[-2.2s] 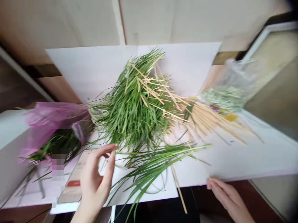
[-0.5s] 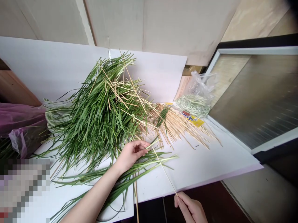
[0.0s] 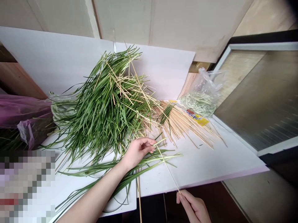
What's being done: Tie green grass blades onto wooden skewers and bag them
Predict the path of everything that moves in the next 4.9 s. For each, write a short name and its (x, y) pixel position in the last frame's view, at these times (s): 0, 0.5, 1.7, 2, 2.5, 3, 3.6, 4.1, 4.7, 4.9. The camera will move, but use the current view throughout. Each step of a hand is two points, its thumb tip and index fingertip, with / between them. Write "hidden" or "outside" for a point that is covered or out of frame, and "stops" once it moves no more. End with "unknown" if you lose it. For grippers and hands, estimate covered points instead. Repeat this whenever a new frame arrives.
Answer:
green grass blade: (139, 153) (138, 153) (140, 155) (141, 159) (140, 157) (142, 163) hidden hidden hidden hidden
green grass blade: hidden hidden hidden hidden hidden hidden (138, 160) (138, 154) stops
left hand: (157, 148)/(157, 144) (156, 147)/(155, 143) (159, 150)/(157, 147) (160, 150)/(159, 153) (157, 149)/(161, 150) (159, 156)/(163, 159) (153, 153)/(153, 151) (153, 144)/(154, 141) (154, 145)/(155, 145) (154, 146)/(155, 146)

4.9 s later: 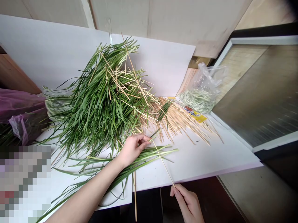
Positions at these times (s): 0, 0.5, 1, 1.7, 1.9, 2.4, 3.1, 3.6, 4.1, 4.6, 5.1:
wooden skewer: (163, 163) (163, 163) (165, 167) (169, 176) (169, 177) (167, 172) (165, 166) stops
green grass blade: (133, 151) (134, 152) (135, 158) hidden hidden hidden hidden hidden hidden hidden hidden
green grass blade: hidden hidden hidden (135, 160) (135, 156) (132, 151) stops
left hand: (150, 142)/(151, 142) (151, 144)/(151, 146) (153, 147)/(157, 150) (152, 153)/(156, 153) (153, 148)/(155, 147) (151, 144)/(151, 139) (152, 143)/(152, 139) (153, 143)/(153, 140) stops
right hand: (174, 188)/(173, 200) (174, 188)/(173, 199) (177, 192)/(173, 204) (176, 198)/(170, 205) (176, 196)/(170, 203) (173, 190)/(167, 200) (175, 188)/(169, 198) stops

